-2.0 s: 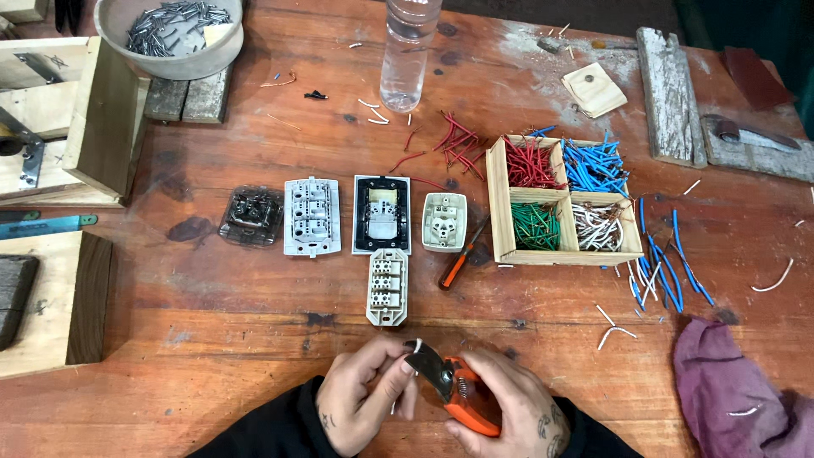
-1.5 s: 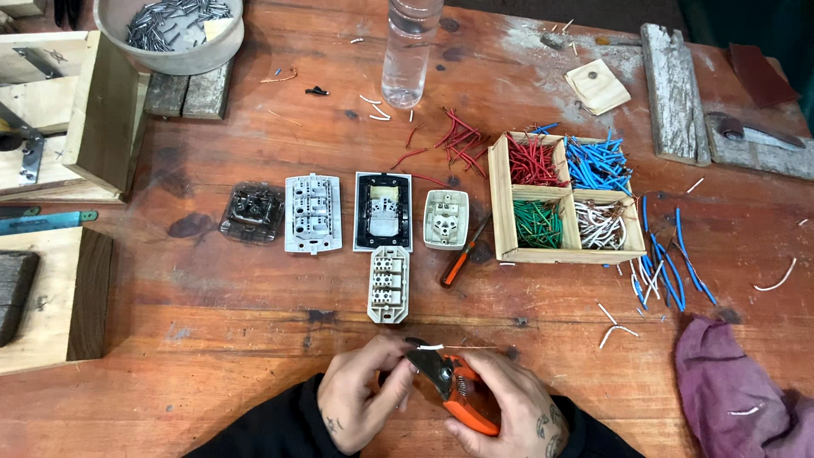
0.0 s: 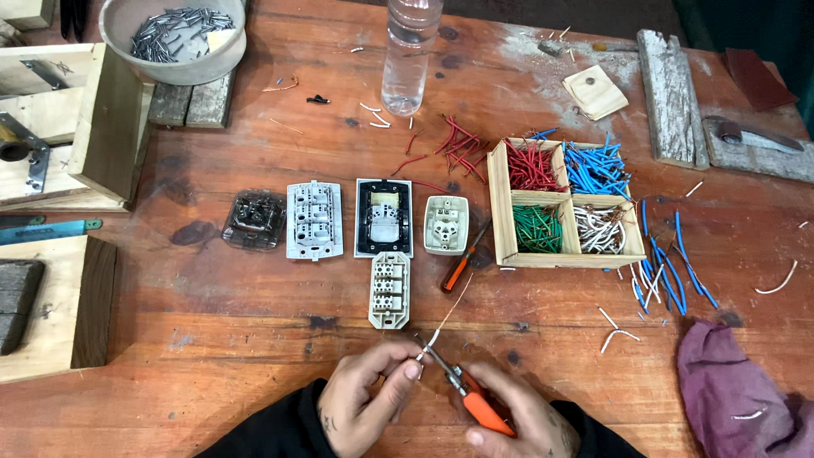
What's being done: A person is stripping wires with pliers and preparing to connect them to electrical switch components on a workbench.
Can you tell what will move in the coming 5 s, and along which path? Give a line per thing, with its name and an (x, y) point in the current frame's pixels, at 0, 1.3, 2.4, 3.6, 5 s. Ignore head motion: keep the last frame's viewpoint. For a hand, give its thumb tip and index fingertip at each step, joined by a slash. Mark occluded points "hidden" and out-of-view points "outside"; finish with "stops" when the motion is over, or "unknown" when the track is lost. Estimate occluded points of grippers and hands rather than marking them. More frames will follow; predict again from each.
white wire with bare copper end: (434, 337) (433, 331) (435, 329) (413, 345) (428, 349)
left hand: (414, 369)/(428, 361) (411, 364)/(426, 350) (412, 371)/(425, 354) (408, 372)/(396, 391) (414, 382)/(401, 397)
right hand: (467, 433)/(455, 399) (473, 422)/(464, 358) (480, 421)/(470, 357) (457, 435)/(442, 372) (478, 433)/(444, 386)

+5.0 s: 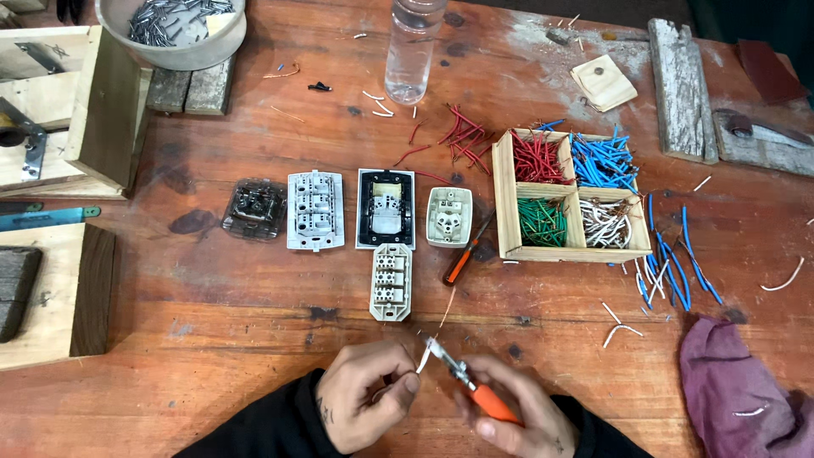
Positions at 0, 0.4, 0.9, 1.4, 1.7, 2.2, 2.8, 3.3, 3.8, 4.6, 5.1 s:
orange-handled pliers: (472, 385) (465, 384) (463, 382) (461, 389) (457, 387) (461, 392) (460, 393) (461, 397) (462, 400) (465, 370) (456, 382)
white wire with bare copper end: (431, 343) (426, 339) (426, 338) (432, 343) (428, 340) (426, 343) (422, 341) (427, 354) (424, 356) (420, 330) (426, 339)
left hand: (417, 377)/(403, 392) (412, 360)/(420, 356) (416, 357)/(417, 343) (419, 364)/(412, 354) (416, 361)/(418, 355) (415, 362)/(419, 380) (411, 356)/(415, 370) (418, 365)/(428, 388) (415, 364)/(426, 402) (409, 341)/(429, 337) (409, 353)/(409, 350)
right hand: (481, 428)/(446, 381) (469, 424)/(456, 362) (462, 425)/(466, 348) (461, 430)/(465, 357) (458, 428)/(462, 356) (469, 433)/(449, 375) (469, 437)/(444, 376) (469, 440)/(456, 369) (466, 441)/(457, 368) (460, 412)/(464, 343) (452, 423)/(461, 351)

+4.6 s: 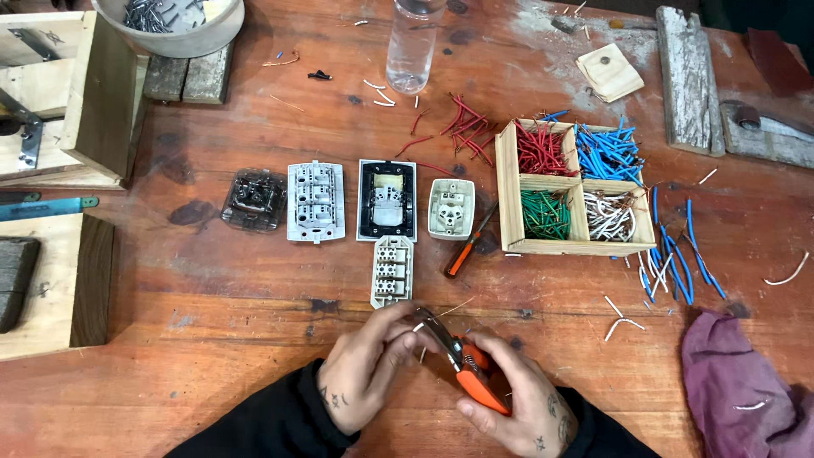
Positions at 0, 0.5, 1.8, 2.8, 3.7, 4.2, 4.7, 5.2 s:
orange-handled pliers: (467, 364) (458, 376) (460, 382) (462, 377) (455, 389) (572, 286) (518, 333) (472, 366)
white wire with bare copper end: (422, 324) (428, 333) (428, 336) (431, 335) (418, 343) (397, 421) (413, 319) (408, 321)
left hand: (411, 336)/(431, 332) (411, 347)/(411, 344) (411, 350)/(416, 370) (412, 344)/(426, 362) (409, 356)/(403, 372) (412, 411)/(403, 425) (395, 336)/(415, 327) (404, 335)/(404, 346)
right hand: (461, 406)/(466, 337) (453, 417)/(463, 345) (459, 421)/(464, 352) (462, 419)/(460, 347) (466, 428)/(445, 368) (571, 324)/(545, 286) (512, 375)/(502, 315) (467, 408)/(472, 334)

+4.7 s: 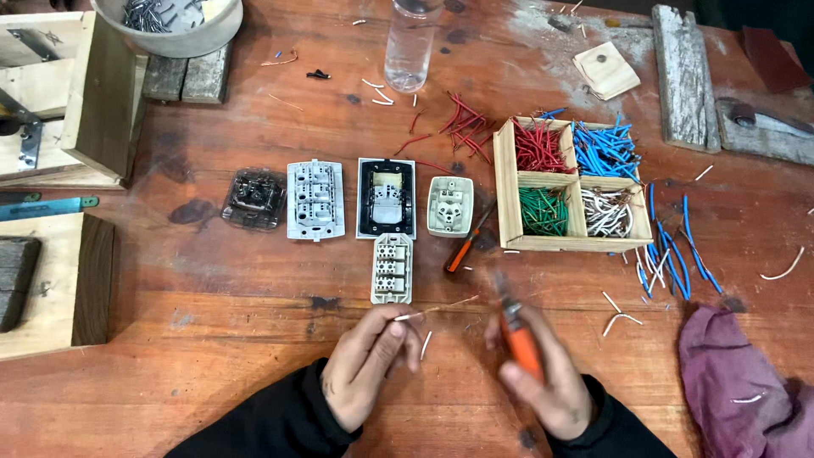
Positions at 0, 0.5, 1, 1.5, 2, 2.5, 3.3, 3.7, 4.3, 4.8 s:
orange-handled pliers: (516, 328) (471, 362) (459, 374) (453, 379) (555, 289) (775, 323) (543, 303) (564, 291) stops
white wire with bare copper end: (412, 316) (408, 317) (427, 332) (419, 329) (413, 383) (409, 320) (421, 318) (439, 336) (455, 358) (451, 356)
left hand: (394, 332)/(415, 323) (404, 331)/(403, 342) (418, 346)/(421, 350) (408, 348)/(408, 364) (408, 386)/(393, 406) (406, 332)/(417, 333) (410, 334)/(416, 337) (429, 355)/(433, 349) (439, 370)/(427, 363) (432, 366)/(434, 372)
right hand: (511, 369)/(500, 311) (467, 403)/(471, 330) (455, 415)/(460, 345) (454, 417)/(451, 355) (550, 329)/(520, 294) (794, 352)/(752, 276) (537, 337)/(549, 276) (511, 334)/(508, 314) (461, 356)/(457, 362) (499, 338)/(489, 336)

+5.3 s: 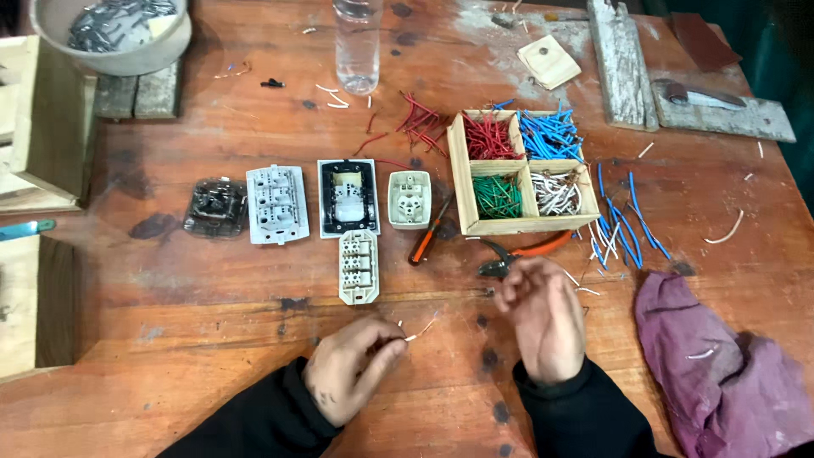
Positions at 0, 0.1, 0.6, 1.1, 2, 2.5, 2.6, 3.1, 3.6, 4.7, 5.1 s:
left hand: (399, 346)/(401, 347) (403, 346)/(400, 340) (396, 354)/(407, 344) (405, 352)/(396, 342) (388, 343)/(395, 333) (394, 346)/(384, 348) (387, 342)/(386, 351) (393, 339)/(381, 371) (390, 340)/(399, 330) (359, 316)/(334, 365) (376, 329)/(353, 326)
right hand: (550, 282)/(524, 274) (536, 310)/(518, 288) (421, 354)/(416, 347) (433, 354)/(436, 351) (438, 349)/(440, 343) (444, 343)/(444, 335) (447, 348)/(445, 340) (444, 338)/(447, 335) (450, 333)/(450, 335) (445, 350)/(445, 345) (444, 350)/(445, 344)

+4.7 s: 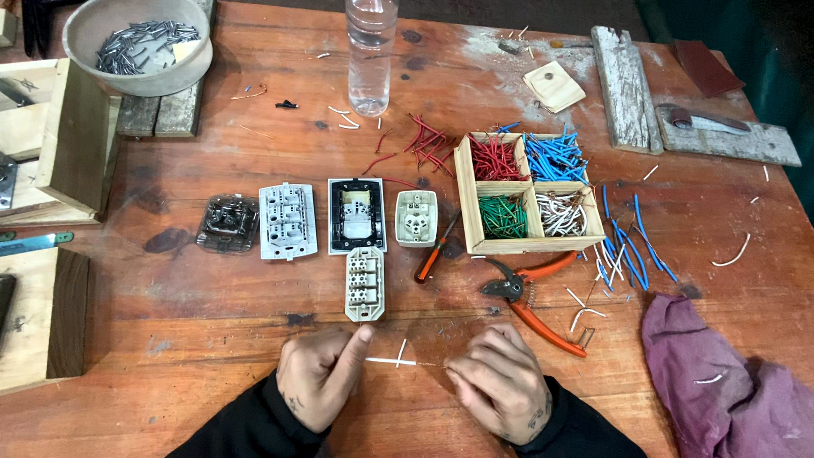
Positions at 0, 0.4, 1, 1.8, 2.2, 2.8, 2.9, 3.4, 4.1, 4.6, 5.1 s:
white wire with bare copper end: (408, 363) (407, 352) (412, 369) (387, 362) (402, 334) (404, 343) (405, 334) (397, 342) (402, 321) (394, 342) (393, 335)
left hand: (366, 333)/(339, 383) (382, 347)/(358, 343) (397, 370)/(377, 365) (356, 330)/(334, 388) (372, 335)/(380, 303) (382, 342)/(379, 318) (373, 339)/(376, 334) (359, 324)/(362, 322) (356, 322)/(378, 305) (351, 316)/(328, 353) (333, 302)/(325, 360)
right hand: (451, 370)/(450, 365) (449, 370)/(450, 364) (458, 372)/(453, 367) (449, 370)/(449, 368) (454, 367)/(453, 367) (466, 358)/(461, 359) (465, 353)/(463, 351) (477, 350)/(470, 340) (479, 348)/(474, 341) (479, 354)/(472, 347) (476, 351)/(471, 348)

